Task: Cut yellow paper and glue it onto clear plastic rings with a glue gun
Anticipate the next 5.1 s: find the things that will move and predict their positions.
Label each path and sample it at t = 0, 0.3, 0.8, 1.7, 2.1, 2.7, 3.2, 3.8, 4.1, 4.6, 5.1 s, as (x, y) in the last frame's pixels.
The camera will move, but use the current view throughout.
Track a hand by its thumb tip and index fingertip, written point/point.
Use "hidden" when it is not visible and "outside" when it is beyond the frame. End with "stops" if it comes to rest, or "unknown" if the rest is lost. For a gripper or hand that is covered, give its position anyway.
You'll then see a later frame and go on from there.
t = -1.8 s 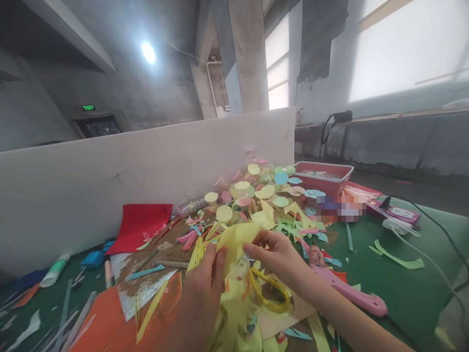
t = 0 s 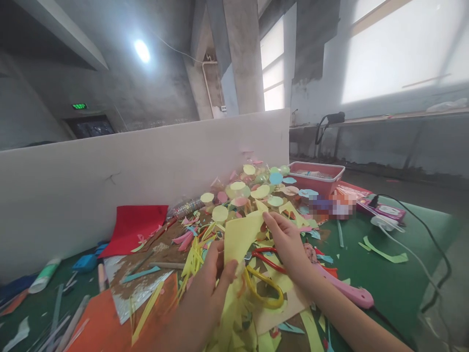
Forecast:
folded yellow paper piece: (240, 235) (241, 233) (241, 228) (232, 250) (223, 248) (228, 250) (227, 237) (232, 236) (235, 238) (238, 243) (240, 247)
left hand: (240, 258)/(236, 243) (237, 257)/(235, 248) (232, 257)/(228, 250) (221, 241)/(220, 241) (216, 241)/(217, 246) (218, 245)/(217, 247) unknown
right hand: (265, 212)/(267, 232) (265, 212)/(267, 231) (265, 211)/(266, 230) (241, 235)/(251, 254) (240, 249)/(230, 240) (244, 249)/(230, 249) (239, 244)/(235, 251) (241, 239)/(244, 248) (240, 237)/(240, 236) (242, 235)/(245, 247) (241, 234)/(246, 246)

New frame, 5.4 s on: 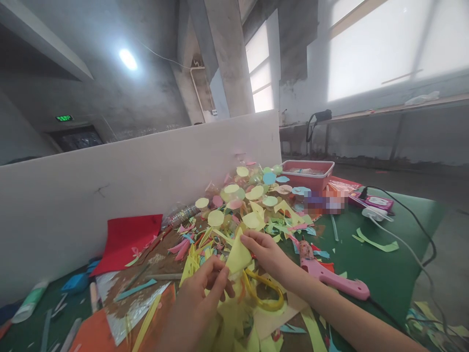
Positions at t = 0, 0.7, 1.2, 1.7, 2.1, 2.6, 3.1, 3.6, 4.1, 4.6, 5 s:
folded yellow paper piece: (238, 254) (232, 254) (229, 248) (229, 245) (228, 245) (226, 245) (232, 250) (230, 252) (233, 249) (212, 241) (197, 236)
left hand: (231, 266)/(228, 285) (232, 264)/(230, 276) (226, 261)/(226, 271) (227, 263)/(224, 274) (229, 260)/(227, 264) (228, 259)/(221, 264) (239, 265)/(231, 273) (239, 266)/(229, 274) (244, 270)/(231, 272) unknown
right hand: (238, 235)/(249, 250) (232, 247)/(240, 260) (231, 249)/(243, 270) (231, 251)/(247, 268) (227, 273)/(237, 288) (264, 207)/(267, 226) (241, 249)/(256, 264) (240, 252)/(255, 268) (243, 242)/(258, 260) (252, 256)/(254, 257) (254, 279)/(262, 260)

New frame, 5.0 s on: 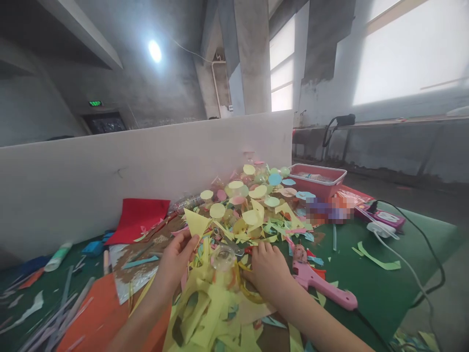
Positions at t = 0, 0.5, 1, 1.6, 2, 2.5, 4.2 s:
folded yellow paper piece: (196, 223) (193, 221) (182, 211) (209, 197) (212, 196) (213, 197) (221, 208)
scissors with red and yellow handles: (245, 264) (239, 251) (243, 236) (242, 232) (241, 234) stops
left hand: (205, 235)/(200, 236) (202, 234)/(198, 231) (194, 224)/(192, 225) (219, 210)/(215, 210) (221, 211)/(214, 212) (223, 212)/(217, 216) (226, 220)/(218, 230)
right hand: (244, 271)/(255, 256) (245, 267)/(253, 254) (246, 245)/(255, 240) (233, 237)/(239, 243) (231, 239)/(237, 245) (232, 240)/(239, 245) (231, 243)/(233, 240)

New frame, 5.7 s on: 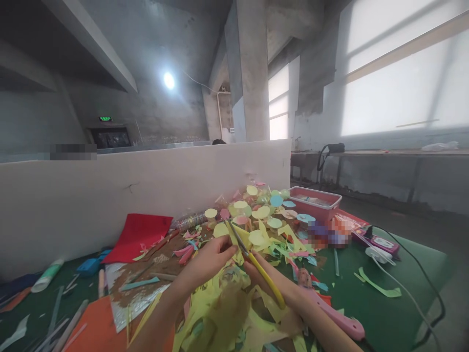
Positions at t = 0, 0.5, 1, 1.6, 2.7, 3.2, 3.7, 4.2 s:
folded yellow paper piece: (236, 237) (237, 237) hidden hidden (222, 232) (244, 240) (247, 246) (257, 245)
scissors with red and yellow handles: (251, 257) (255, 256) (261, 250) (264, 248) (246, 264) (253, 275) stops
left hand: (239, 247)/(242, 251) (236, 244)/(227, 252) (227, 240)/(216, 247) (240, 271)/(241, 263) (222, 228)/(219, 232) (246, 237)/(237, 245) (250, 239)/(240, 247) (251, 240)/(250, 241)
right hand: (240, 265)/(246, 267) (242, 256)/(253, 273) (255, 240)/(257, 267) (253, 241)/(260, 266) (255, 263)/(255, 262) (247, 263)/(250, 237) (248, 260)/(250, 242) (263, 239)/(264, 255)

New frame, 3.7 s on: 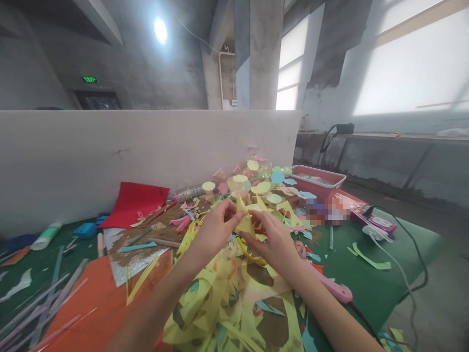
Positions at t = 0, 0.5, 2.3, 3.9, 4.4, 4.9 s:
folded yellow paper piece: (244, 218) (254, 217) (199, 232) stops
pink glue gun: (314, 271) (314, 271) (301, 262) (261, 239) stops
left hand: (247, 211)/(237, 218) (248, 212)/(247, 213) (204, 230)/(201, 232) (199, 235)/(196, 239) (201, 236)/(198, 239) (200, 235)/(192, 247)
right hand: (244, 231)/(246, 214) (261, 212)/(260, 227) (315, 274)/(312, 267) (257, 252)/(278, 280) (255, 250)/(273, 274) (258, 249)/(275, 274)

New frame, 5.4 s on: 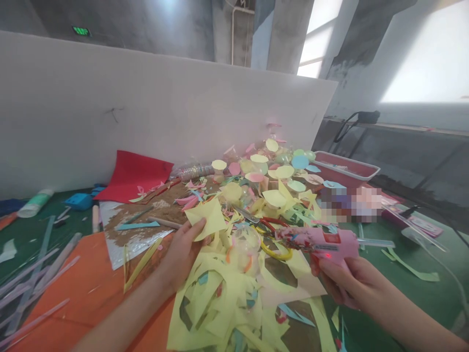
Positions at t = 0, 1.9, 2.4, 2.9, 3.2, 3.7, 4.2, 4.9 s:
pink glue gun: (328, 243) hidden hidden hidden (294, 235) (289, 234) (291, 235) (285, 230)
left hand: (212, 221)/(204, 229) (212, 222)/(209, 222) (213, 222)/(208, 224) (211, 222)/(209, 222) (211, 222)/(209, 222) (210, 222)/(210, 218) stops

